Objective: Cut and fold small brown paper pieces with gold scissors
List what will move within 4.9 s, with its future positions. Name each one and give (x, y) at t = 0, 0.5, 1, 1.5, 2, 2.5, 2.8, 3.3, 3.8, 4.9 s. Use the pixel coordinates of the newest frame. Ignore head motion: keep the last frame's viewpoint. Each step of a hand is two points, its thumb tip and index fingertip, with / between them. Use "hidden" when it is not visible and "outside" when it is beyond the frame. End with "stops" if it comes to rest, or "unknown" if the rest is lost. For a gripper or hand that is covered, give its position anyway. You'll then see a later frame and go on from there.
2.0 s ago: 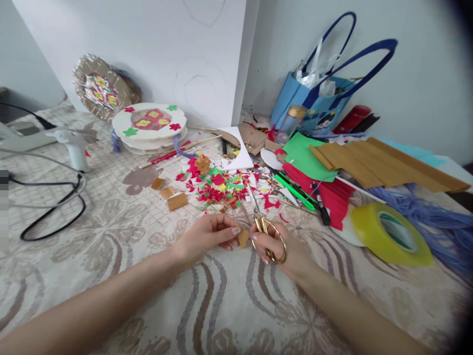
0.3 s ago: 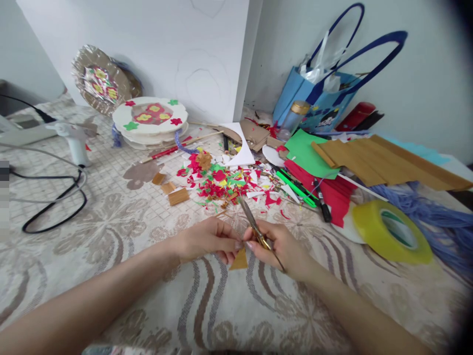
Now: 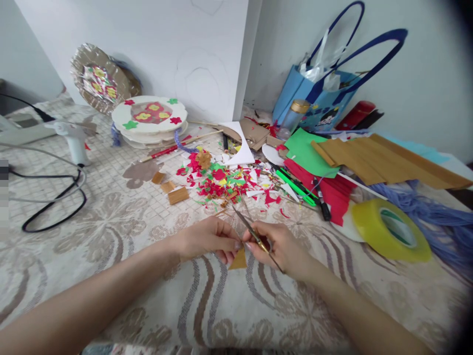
gold scissors: (258, 239) (257, 239) (255, 242) (256, 242) (258, 235) (290, 191) (291, 192) (289, 199) stops
small brown paper piece: (238, 259) (238, 260) (237, 260) (238, 260) (238, 258) (240, 234) (241, 229) (241, 223) (244, 227) (242, 227)
left hand: (244, 249)/(240, 255) (246, 248)/(241, 255) (245, 248)/(238, 256) (246, 249)/(240, 255) (245, 250)/(242, 254) (241, 224)/(238, 229) (240, 224)/(238, 224) (239, 217)/(237, 218) (243, 220)/(241, 219) (242, 227)/(242, 227)
right hand: (248, 246)/(248, 244) (249, 244)/(249, 245) (250, 248)/(248, 247) (251, 247)/(255, 249) (251, 241)/(250, 241) (288, 199)/(294, 201) (291, 197)/(298, 198) (249, 220)/(247, 226) (247, 224)/(251, 227) (247, 228)/(248, 225)

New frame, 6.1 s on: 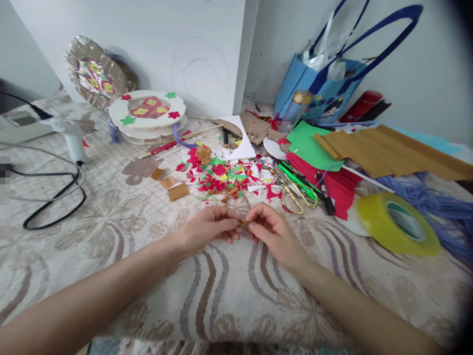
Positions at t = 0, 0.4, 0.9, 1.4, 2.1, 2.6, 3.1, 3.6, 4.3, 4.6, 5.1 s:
left hand: (244, 223)/(245, 225) (246, 222)/(244, 230) (245, 223)/(242, 231) (244, 221)/(242, 228) (244, 223)/(243, 227) (246, 225)/(244, 231) (246, 222)/(242, 231) (239, 211)/(241, 224) (243, 219)/(242, 221) (244, 221)/(243, 222) (246, 224)/(245, 226)
right hand: (250, 225)/(250, 223) (251, 227)/(248, 227) (247, 217)/(247, 226) (248, 225)/(248, 221) (248, 224)/(249, 222) (245, 221)/(249, 225) (247, 222)/(252, 227) (250, 217)/(254, 224) (249, 222)/(250, 219) (250, 229)/(247, 218) (253, 221)/(248, 213)

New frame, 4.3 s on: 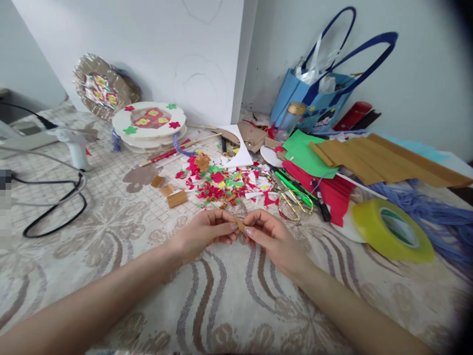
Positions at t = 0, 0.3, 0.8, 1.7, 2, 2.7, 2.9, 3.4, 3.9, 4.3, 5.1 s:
left hand: (240, 227)/(239, 228) (241, 228)/(241, 229) (243, 231)/(242, 233) (240, 228)/(241, 230) (241, 230)/(242, 231) (244, 236)/(242, 240) (245, 236)/(242, 240) (244, 235)/(243, 240) (243, 235)/(243, 240) (244, 235)/(244, 239) (244, 240)/(241, 240)

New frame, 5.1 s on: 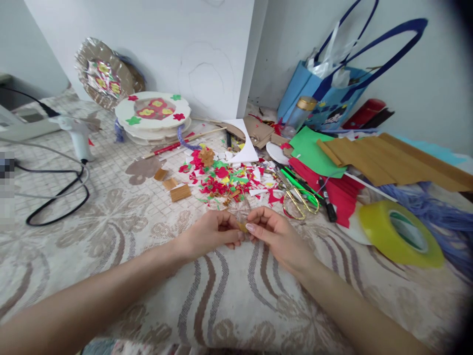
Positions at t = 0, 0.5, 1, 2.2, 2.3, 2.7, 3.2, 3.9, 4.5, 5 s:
right hand: (248, 226)/(250, 220) (249, 226)/(251, 223) (250, 225)/(249, 224) (250, 223)/(250, 223) (250, 223)/(249, 222) (253, 223)/(250, 221) (251, 233)/(248, 237) (250, 230)/(249, 235) stops

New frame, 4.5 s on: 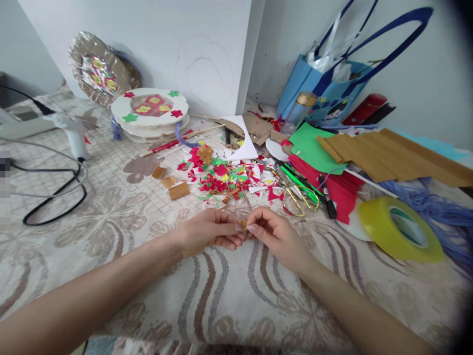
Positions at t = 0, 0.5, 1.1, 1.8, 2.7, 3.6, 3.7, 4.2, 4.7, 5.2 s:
left hand: (246, 229)/(247, 234) (248, 234)/(245, 239) (249, 232)/(247, 236) (249, 233)/(246, 237) (252, 236)/(246, 238) (250, 236)/(247, 239) (250, 235)/(247, 238) (250, 230)/(246, 236) (248, 217)/(249, 231) (250, 234)/(246, 239)
right hand: (249, 225)/(250, 228) (246, 225)/(248, 229) (247, 222)/(249, 227) (247, 222)/(248, 227) (248, 223)/(250, 222) (251, 217)/(249, 219) (251, 219)/(250, 218) (254, 217)/(250, 221) (251, 219)/(252, 217) (248, 223)/(248, 220)

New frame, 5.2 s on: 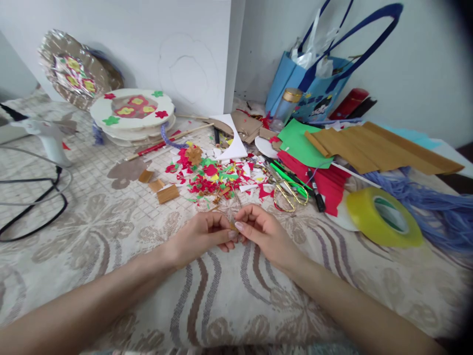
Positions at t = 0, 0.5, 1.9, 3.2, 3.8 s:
left hand: (240, 235)/(236, 239) (239, 236)/(235, 237) (236, 227)/(235, 221) (235, 221)/(231, 230) (236, 225)/(233, 234)
right hand: (237, 223)/(238, 221) (239, 228)/(239, 221) (241, 222)/(242, 216) (243, 231)/(234, 231) (241, 224)/(240, 227)

